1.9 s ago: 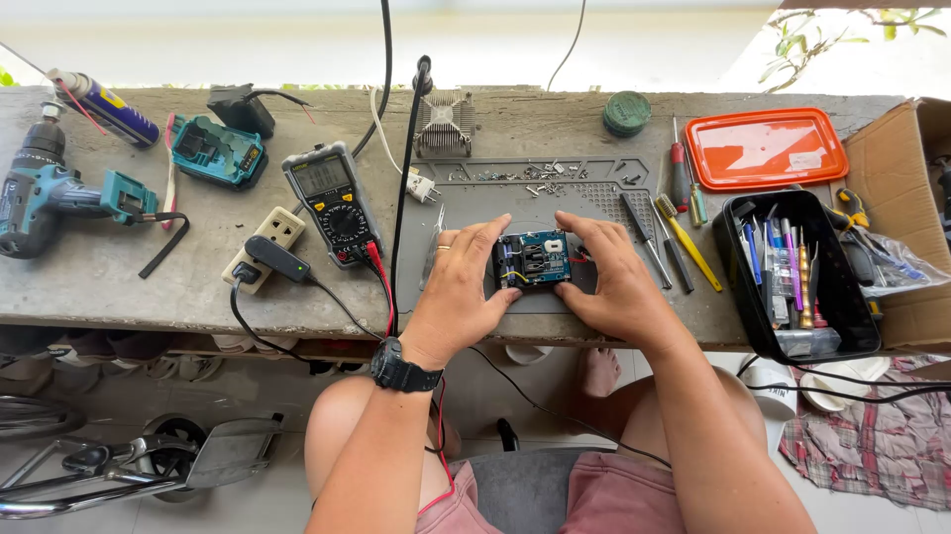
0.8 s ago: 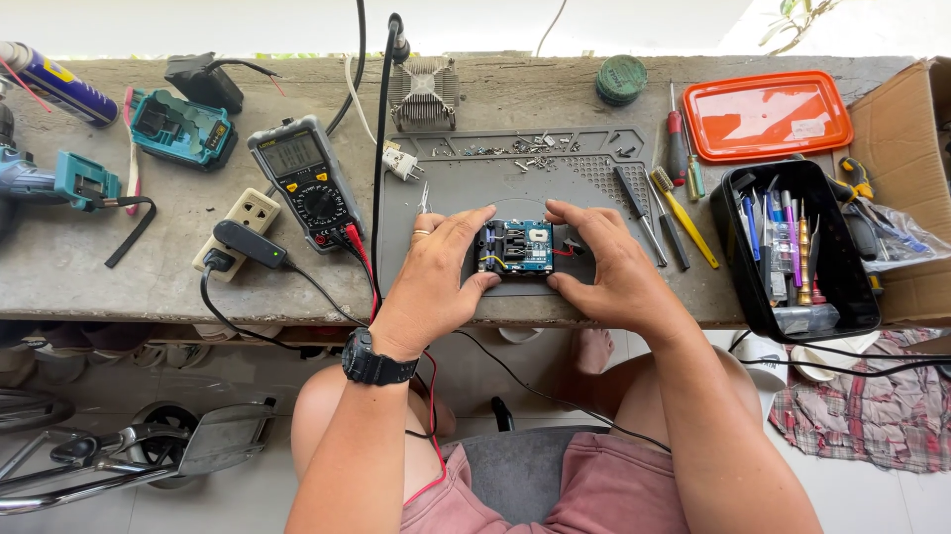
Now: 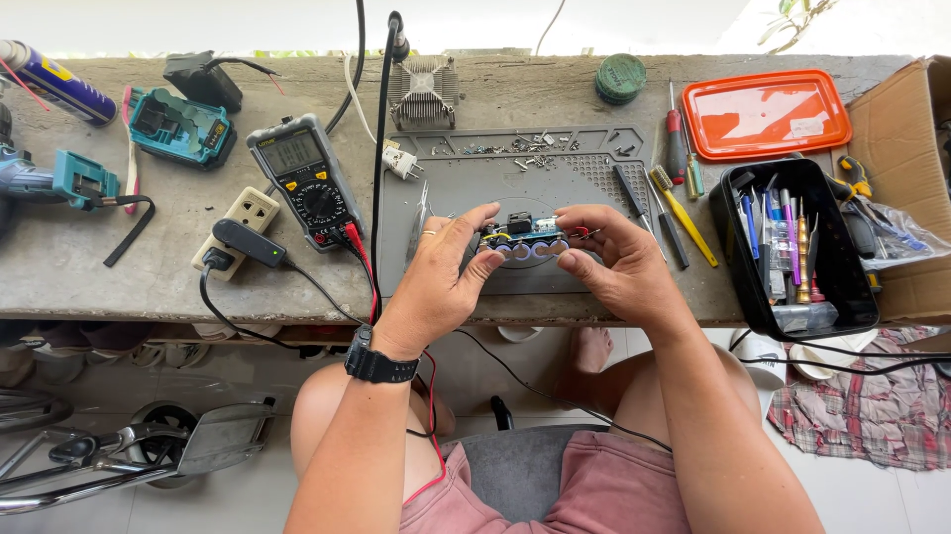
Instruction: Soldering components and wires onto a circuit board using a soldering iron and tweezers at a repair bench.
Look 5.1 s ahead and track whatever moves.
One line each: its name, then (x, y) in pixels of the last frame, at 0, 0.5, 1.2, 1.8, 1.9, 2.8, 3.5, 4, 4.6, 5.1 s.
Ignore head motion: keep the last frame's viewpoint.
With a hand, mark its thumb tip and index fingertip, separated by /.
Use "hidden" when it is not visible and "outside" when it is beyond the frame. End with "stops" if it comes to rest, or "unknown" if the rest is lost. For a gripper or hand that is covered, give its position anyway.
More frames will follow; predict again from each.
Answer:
battery pack with blue circuit board: (523, 240) (524, 240) (508, 248) (516, 254) (517, 255) (505, 250) stops
black and white soldering iron: (398, 37) (398, 37) (398, 37) (398, 37) (398, 37) (398, 37) (599, 127) (684, 230) (645, 235) (601, 252)
piece of solder wire: hidden hidden hidden hidden hidden (420, 244) (436, 229) (429, 205) (557, 295) (549, 294)
left hand: (497, 257)/(495, 210) (499, 253)/(490, 206) (493, 278)/(494, 214) (527, 270)/(528, 233) (526, 270)/(528, 236) (327, 233)/(317, 217) (442, 240)/(434, 244) (444, 222)/(439, 230) (550, 283)/(566, 297) (535, 270)/(547, 293)
right hand: (560, 256)/(560, 222) (564, 249)/(568, 224) (539, 285)/(550, 223) (544, 269)/(541, 222) (544, 269)/(540, 222) (450, 132)/(465, 73) (676, 135)/(666, 116) (775, 234)/(729, 231) (598, 284)/(617, 253) (563, 283)/(577, 276)

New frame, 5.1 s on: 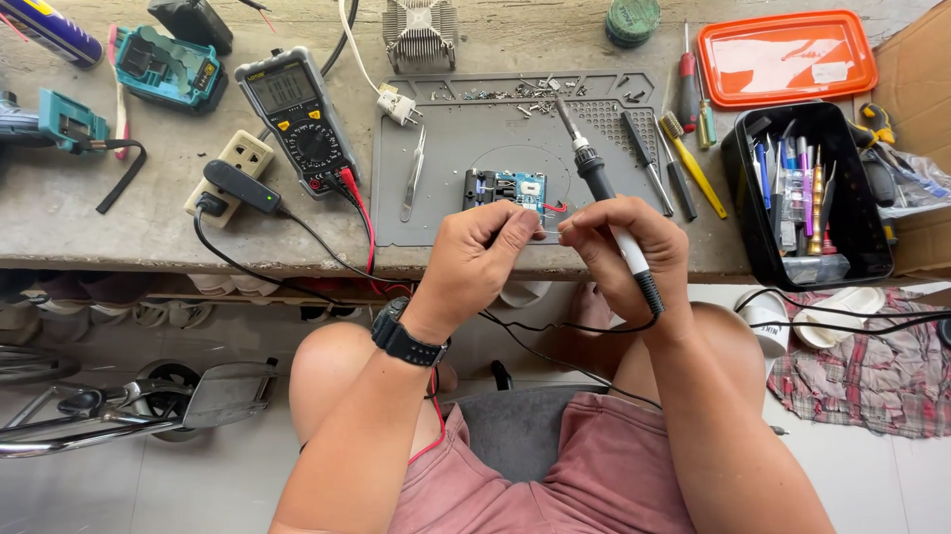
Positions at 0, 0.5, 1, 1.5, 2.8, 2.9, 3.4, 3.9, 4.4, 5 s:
black and white soldering iron: (603, 197) (687, 191) (656, 238) (653, 235) (646, 239) stops
piece of solder wire: (547, 230) (497, 222) (515, 226) (510, 226) (521, 228) stops
left hand: (534, 211)/(546, 235) (488, 214)/(503, 217) (509, 225)/(506, 231) (506, 223)/(502, 229) (510, 223)/(505, 237) stops
right hand: (563, 228)/(577, 219) (693, 200)/(688, 174) (658, 224)/(649, 225) (660, 225)/(650, 226) (648, 231)/(646, 230) stops

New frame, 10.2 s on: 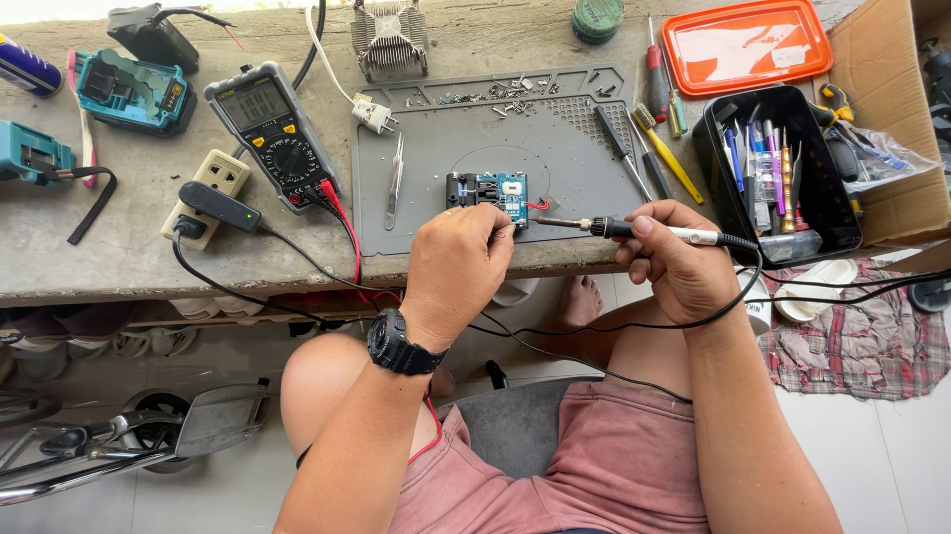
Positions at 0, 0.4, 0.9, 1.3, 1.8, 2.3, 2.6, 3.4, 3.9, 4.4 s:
black and white soldering iron: (632, 230) (632, 228) (664, 181) (627, 188) (624, 189) (620, 193) (615, 203) (603, 214) stops
piece of solder wire: (517, 225) (518, 224) (520, 227) (520, 229) (517, 230) (456, 205) (457, 209) (477, 218) stops
left hand: (505, 226)/(503, 234) (505, 226)/(506, 232) (507, 231)/(502, 241) (506, 234)/(501, 245) (501, 228)/(503, 240) (445, 199)/(447, 201) (444, 212)/(444, 224) (465, 222)/(461, 232) (463, 216)/(465, 218) (467, 215)/(469, 218)
right hand: (639, 220)/(634, 220) (640, 219)/(635, 218) (702, 166)/(664, 167) (657, 175)/(626, 176) (625, 193)/(624, 177) (633, 190)/(619, 184) (624, 194)/(616, 194) (606, 205)/(602, 210) (600, 206)/(596, 208) (599, 207)/(595, 208)

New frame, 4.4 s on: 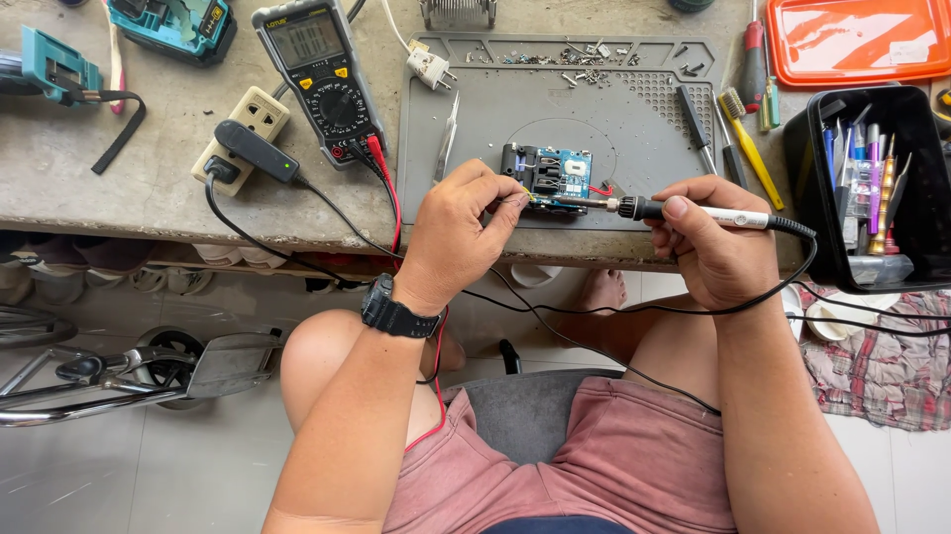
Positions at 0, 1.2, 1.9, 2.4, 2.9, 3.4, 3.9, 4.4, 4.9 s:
piece of solder wire: (532, 197) (532, 201) (532, 201) (533, 200) (533, 200) (527, 187) (502, 178) (525, 199) (537, 195)
left hand: (520, 196)/(521, 199) (518, 198)/(521, 201) (519, 197)/(522, 202) (519, 197)/(523, 203) (519, 198)/(523, 202) (516, 188)/(515, 193) (488, 184)/(494, 187) (510, 196)/(514, 196) (522, 195)/(524, 194)
right hand: (668, 204)/(660, 203) (661, 207)/(655, 202) (660, 206)/(654, 202) (660, 206)/(655, 202) (657, 207)/(652, 203) (686, 197)/(677, 195) (677, 201)/(669, 199) (670, 205)/(664, 199) (669, 204)/(665, 199)

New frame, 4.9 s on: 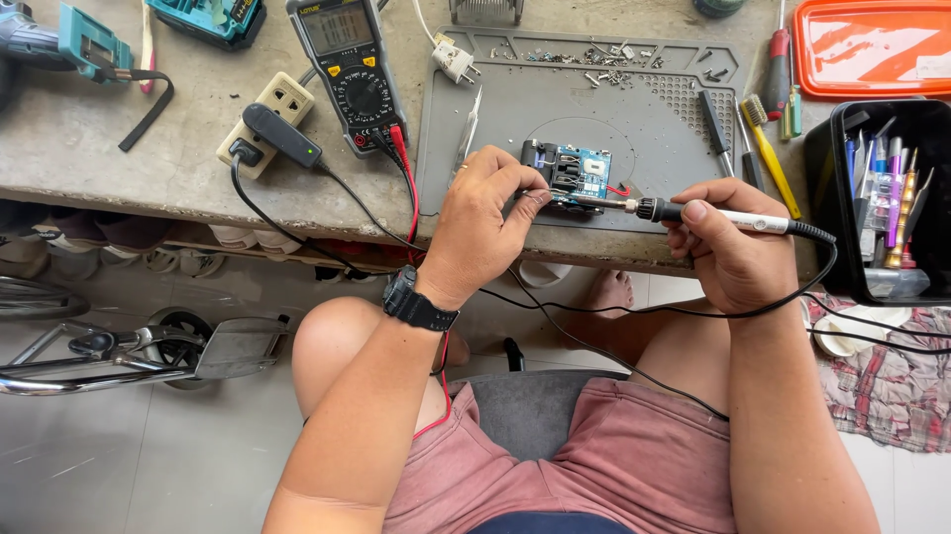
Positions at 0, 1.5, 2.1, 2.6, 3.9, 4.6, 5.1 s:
black and white soldering iron: (682, 212) (674, 214) (676, 214) (689, 211) (691, 209) (707, 197) (709, 196)
piece of solder wire: (556, 193) (554, 194) (556, 195) (548, 188) (521, 160) hidden hidden
left hand: (541, 192)/(543, 191) (540, 192)/(541, 193) (543, 193)/(542, 194) (534, 188)/(533, 190) (507, 170)/(518, 155) (501, 192)/(510, 126) (522, 214)/(535, 124)
right hand: (688, 208)/(683, 203) (679, 210)/(678, 205) (678, 210)/(674, 204) (696, 205)/(689, 201) (700, 205)/(693, 203) (726, 191)/(713, 188) (726, 192)/(713, 185)

